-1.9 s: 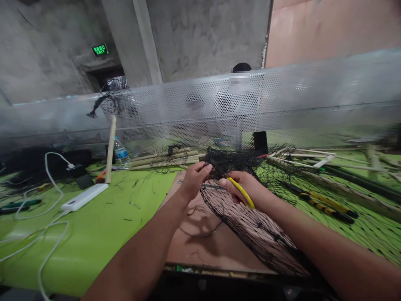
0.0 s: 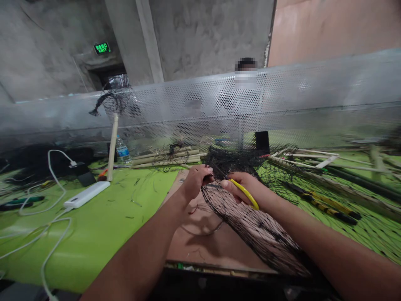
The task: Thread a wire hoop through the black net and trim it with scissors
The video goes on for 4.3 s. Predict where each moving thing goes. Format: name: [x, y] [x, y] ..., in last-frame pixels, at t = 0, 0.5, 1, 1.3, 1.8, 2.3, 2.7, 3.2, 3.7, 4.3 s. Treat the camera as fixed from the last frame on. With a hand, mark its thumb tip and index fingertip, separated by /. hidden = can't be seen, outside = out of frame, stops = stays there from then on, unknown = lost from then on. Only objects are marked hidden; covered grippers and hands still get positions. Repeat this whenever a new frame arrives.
yellow-handled scissors: [237, 186] [237, 187] [238, 187] [239, 187] [239, 182] [242, 172] [245, 170] [241, 182] [242, 187] [238, 191]
left hand: [212, 170]/[211, 180] [215, 173]/[211, 181] [215, 174]/[211, 181] [214, 174]/[211, 181] [213, 172]/[211, 183] [220, 190]/[217, 194] [224, 182]/[225, 188] [212, 171]/[219, 181] [210, 170]/[212, 183] [215, 181]/[214, 192]
right hand: [220, 186]/[233, 192] [219, 188]/[232, 192] [220, 187]/[232, 193] [220, 187]/[239, 192] [222, 179]/[234, 189] [224, 179]/[228, 169] [227, 174]/[233, 167] [225, 185]/[229, 179] [224, 189]/[237, 188] [222, 195]/[233, 192]

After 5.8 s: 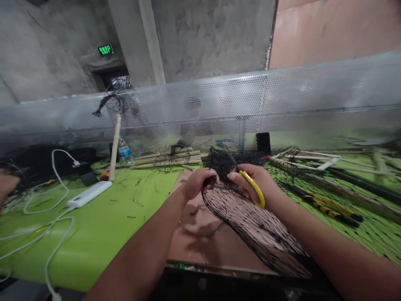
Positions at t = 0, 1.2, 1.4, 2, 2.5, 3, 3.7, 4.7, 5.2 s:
yellow-handled scissors: [246, 177] [238, 186] [235, 188] [236, 188] [236, 189] [238, 187] [244, 177] [237, 189] [239, 189]
left hand: [215, 174]/[217, 186] [211, 163]/[212, 172] [209, 161]/[209, 162] [213, 165]/[214, 170] [218, 170]/[217, 177] [218, 170]/[217, 178] [214, 165]/[211, 164] [216, 172]/[212, 177] [217, 174]/[211, 179]
right hand: [227, 179]/[238, 185] [223, 191]/[228, 186] [221, 193]/[227, 189] [219, 188]/[231, 192] [220, 188]/[231, 194] [221, 185]/[235, 193] [228, 174]/[240, 182] [221, 188]/[232, 193] [221, 187]/[232, 193]

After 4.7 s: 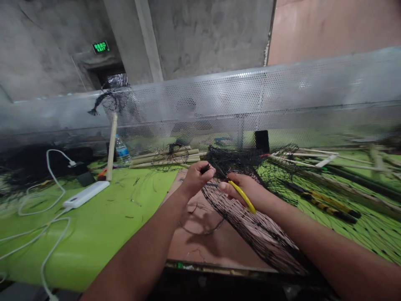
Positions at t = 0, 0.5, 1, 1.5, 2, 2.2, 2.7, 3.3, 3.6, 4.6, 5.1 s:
yellow-handled scissors: [236, 187] [237, 187] [238, 186] [253, 169] [243, 177] [240, 182] [236, 186] [237, 188] [238, 187] [245, 176] [237, 186]
left hand: [214, 171]/[210, 176] [215, 172]/[209, 177] [215, 172]/[208, 178] [208, 161]/[209, 164] [211, 163]/[210, 157] [211, 163]/[211, 162] [215, 166]/[216, 169] [218, 171]/[216, 175] [217, 172]/[216, 175] [212, 163]/[212, 163] [209, 162]/[210, 163]
right hand: [219, 187]/[230, 191] [219, 186]/[231, 192] [220, 185]/[238, 190] [236, 161]/[247, 176] [227, 173]/[237, 180] [223, 181]/[235, 185] [221, 185]/[233, 188] [219, 187]/[231, 190] [220, 185]/[232, 190] [227, 172]/[240, 181] [220, 185]/[232, 187]

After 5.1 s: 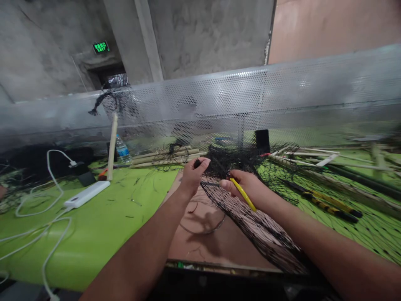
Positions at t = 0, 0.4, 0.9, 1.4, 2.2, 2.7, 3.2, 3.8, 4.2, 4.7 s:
yellow-handled scissors: [237, 186] [237, 186] [238, 185] [253, 168] [240, 182] [237, 187] [237, 188] [241, 182] [256, 166] [243, 175]
left hand: [209, 161]/[210, 163] [217, 168]/[217, 170] [217, 169]/[218, 170] [217, 170]/[215, 161] [212, 163]/[214, 163] [213, 168]/[214, 172] [216, 172]/[215, 176] [216, 170]/[215, 175] [213, 164]/[213, 166] [215, 167]/[216, 162]
right hand: [220, 184]/[232, 186] [220, 185]/[233, 188] [221, 185]/[235, 189] [236, 160]/[246, 175] [223, 179]/[237, 183] [220, 185]/[233, 188] [220, 185]/[233, 191] [223, 178]/[238, 186] [241, 157]/[247, 171] [227, 172]/[235, 179]

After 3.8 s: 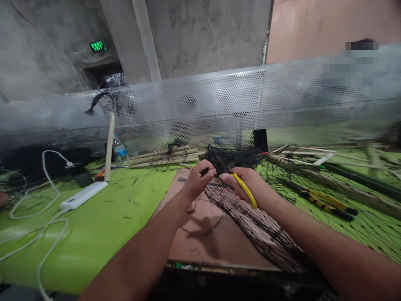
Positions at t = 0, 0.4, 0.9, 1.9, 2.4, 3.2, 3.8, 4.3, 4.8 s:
yellow-handled scissors: [239, 181] [254, 165] [241, 175] [233, 188] [234, 187] [251, 167] [244, 173] [241, 175] [233, 186]
left hand: [214, 170]/[214, 175] [212, 163]/[211, 166] [213, 167]/[214, 162] [214, 168]/[214, 171] [214, 172]/[215, 174] [207, 160]/[207, 166] [209, 162]/[208, 163] [212, 164]/[212, 164] [211, 164]/[213, 173]
right hand: [221, 177]/[236, 186] [239, 156]/[245, 171] [225, 172]/[234, 178] [218, 186]/[231, 190] [218, 187]/[231, 191] [233, 161]/[245, 174] [227, 168]/[241, 179] [225, 173]/[237, 180] [219, 188]/[232, 188]

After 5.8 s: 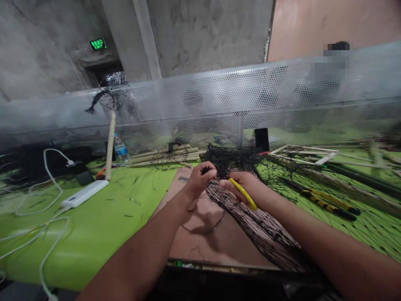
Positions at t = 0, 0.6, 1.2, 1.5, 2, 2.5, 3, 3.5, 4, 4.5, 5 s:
yellow-handled scissors: [237, 186] [251, 168] [241, 179] [236, 184] [242, 177] [234, 185] [233, 186] [234, 185] [244, 174] [252, 168] [250, 170]
left hand: [215, 173]/[215, 175] [214, 163]/[210, 161] [210, 162]/[211, 164] [208, 162]/[208, 166] [208, 161]/[204, 164] [211, 162]/[212, 164] [214, 164]/[214, 166] [217, 168]/[217, 170] [217, 166]/[216, 165] [218, 172]/[217, 163] [218, 168]/[214, 168]
right hand: [219, 185]/[234, 191] [234, 160]/[245, 175] [223, 175]/[238, 183] [219, 184]/[234, 187] [227, 178]/[230, 180] [217, 184]/[230, 189] [217, 185]/[229, 190] [218, 182]/[228, 189] [227, 168]/[238, 181] [238, 158]/[243, 174] [234, 161]/[243, 177]

